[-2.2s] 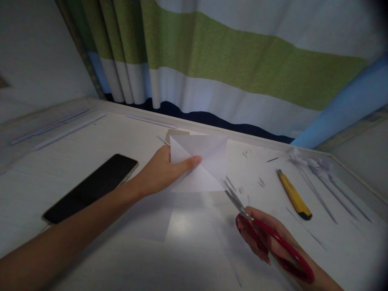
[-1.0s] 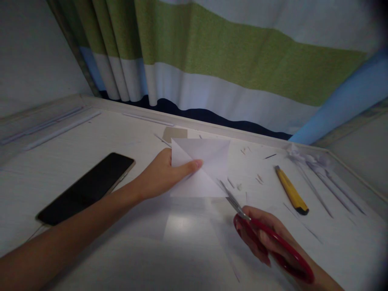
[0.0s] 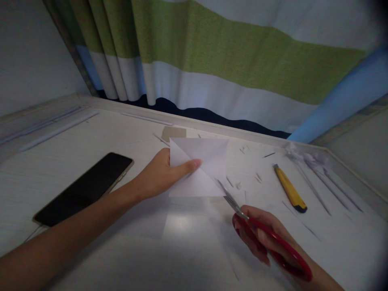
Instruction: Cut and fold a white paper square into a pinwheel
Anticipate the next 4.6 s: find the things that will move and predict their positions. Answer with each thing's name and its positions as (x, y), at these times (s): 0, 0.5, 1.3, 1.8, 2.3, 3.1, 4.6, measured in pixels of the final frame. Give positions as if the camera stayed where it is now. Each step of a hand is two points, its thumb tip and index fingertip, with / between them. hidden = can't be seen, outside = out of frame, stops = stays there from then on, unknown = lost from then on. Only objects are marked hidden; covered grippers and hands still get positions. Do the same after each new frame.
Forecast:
right hand: (257, 234)/(241, 231) (259, 232)/(241, 232) (257, 234)/(242, 236) (253, 234)/(241, 237) (254, 234)/(242, 237) (253, 233)/(243, 237) (261, 245)/(241, 238)

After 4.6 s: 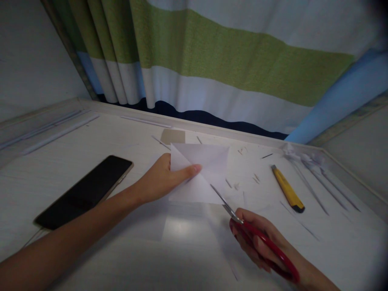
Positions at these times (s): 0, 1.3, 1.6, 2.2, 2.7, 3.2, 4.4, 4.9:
white paper square: (198, 172) (200, 175) (201, 175) (203, 178) (204, 180) stops
left hand: (201, 165)/(199, 163) (202, 169)/(198, 164) (205, 169)/(202, 167) (206, 173)/(204, 170) (207, 175)/(202, 170) (210, 175)/(204, 174) (206, 173)/(203, 176) (207, 172)/(204, 178)
right hand: (257, 244)/(238, 237) (259, 245)/(240, 241) (259, 246)/(239, 241) (258, 243)/(240, 241) (257, 244)/(240, 241) (256, 243)/(240, 240) (250, 240)/(236, 242) (248, 238)/(236, 243)

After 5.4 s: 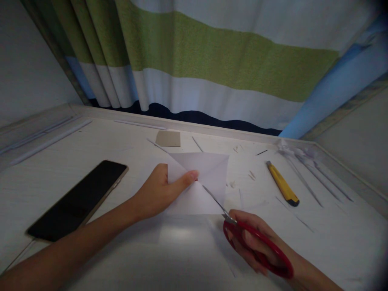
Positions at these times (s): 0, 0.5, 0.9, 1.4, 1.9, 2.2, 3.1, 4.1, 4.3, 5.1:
red-handled scissors: (242, 230) (242, 230) (242, 230) (241, 232) (239, 226) (240, 211) (249, 209) (242, 230) (240, 231) (242, 227)
right hand: (241, 234)/(232, 242) (246, 238)/(233, 241) (243, 237)/(233, 242) (241, 238)/(233, 243) (229, 224)/(230, 233) (232, 204)/(232, 219) (251, 207)/(237, 217) (246, 236)/(233, 234) (244, 240)/(232, 237) (242, 232)/(231, 232)

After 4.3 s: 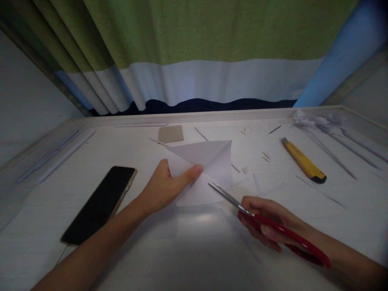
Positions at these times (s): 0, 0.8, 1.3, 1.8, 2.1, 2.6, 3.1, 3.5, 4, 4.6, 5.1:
white paper square: (201, 171) (203, 174) (203, 174) (207, 177) (207, 176) (207, 177) (206, 176) (196, 168) (210, 222) (229, 174) (224, 181)
red-handled scissors: (258, 221) (259, 216) (256, 216) (256, 218) (257, 218) (257, 218) (257, 217) (261, 185) (251, 202) (271, 178) (265, 185)
left hand: (203, 167)/(203, 166) (204, 169)/(203, 165) (204, 168)/(204, 166) (208, 171)/(206, 170) (209, 170)/(208, 171) (208, 169)/(207, 169) (207, 168)/(206, 169) (198, 163)/(197, 164) (220, 205)/(213, 225) (225, 219)/(217, 205) (236, 223)/(229, 217)
right hand: (263, 232)/(250, 227) (260, 223)/(248, 222) (256, 221)/(246, 222) (258, 226)/(246, 226) (258, 224)/(250, 230) (258, 223)/(250, 230) (256, 224)/(255, 232) (252, 191)/(254, 195) (243, 227)/(246, 205) (254, 184)/(258, 181) (247, 196)/(251, 190)

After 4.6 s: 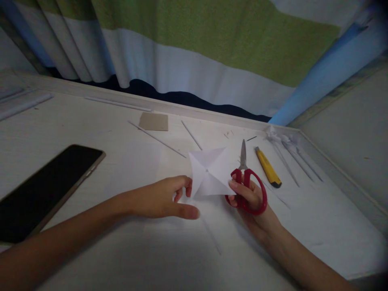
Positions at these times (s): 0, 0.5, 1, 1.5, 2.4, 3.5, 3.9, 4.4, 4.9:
white paper square: (208, 171) (203, 177) (196, 181) (157, 153) (159, 157) (166, 160) stops
red-handled scissors: (244, 179) (239, 184) (231, 195) (222, 210) (225, 220) stops
left hand: (199, 213)/(191, 200) (208, 218)/(202, 212) (204, 197)/(189, 225) (176, 165)/(190, 188) (176, 170)/(192, 196) (181, 177)/(192, 203) (182, 177)/(190, 203) stops
right hand: (230, 182)/(233, 181) (222, 193)/(225, 188) (214, 212)/(220, 200) (234, 219)/(215, 220) (248, 236)/(215, 230) (233, 231)/(214, 233) (233, 231)/(216, 235) (231, 230)/(216, 233) (229, 230)/(215, 235)

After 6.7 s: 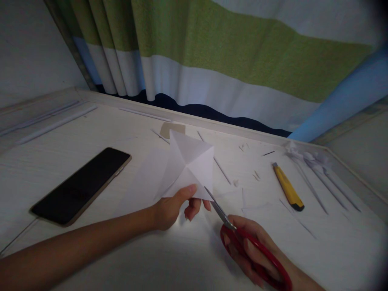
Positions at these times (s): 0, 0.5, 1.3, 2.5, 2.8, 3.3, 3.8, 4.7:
white paper square: (187, 167) (189, 169) (189, 169) (192, 174) (193, 174) (193, 173) (194, 175) (196, 179)
left hand: (196, 184)/(205, 214) (198, 188)/(206, 219) (200, 188)/(205, 218) (204, 194)/(203, 226) (202, 192)/(204, 225) (203, 191)/(204, 225) (204, 193)/(202, 227) (205, 198)/(203, 233)
right hand: (244, 243)/(228, 246) (243, 243)/(228, 246) (238, 245)/(227, 247) (238, 248)/(227, 248) (235, 247)/(225, 248) (237, 247)/(226, 249) (241, 247)/(227, 258) (236, 250)/(229, 261)

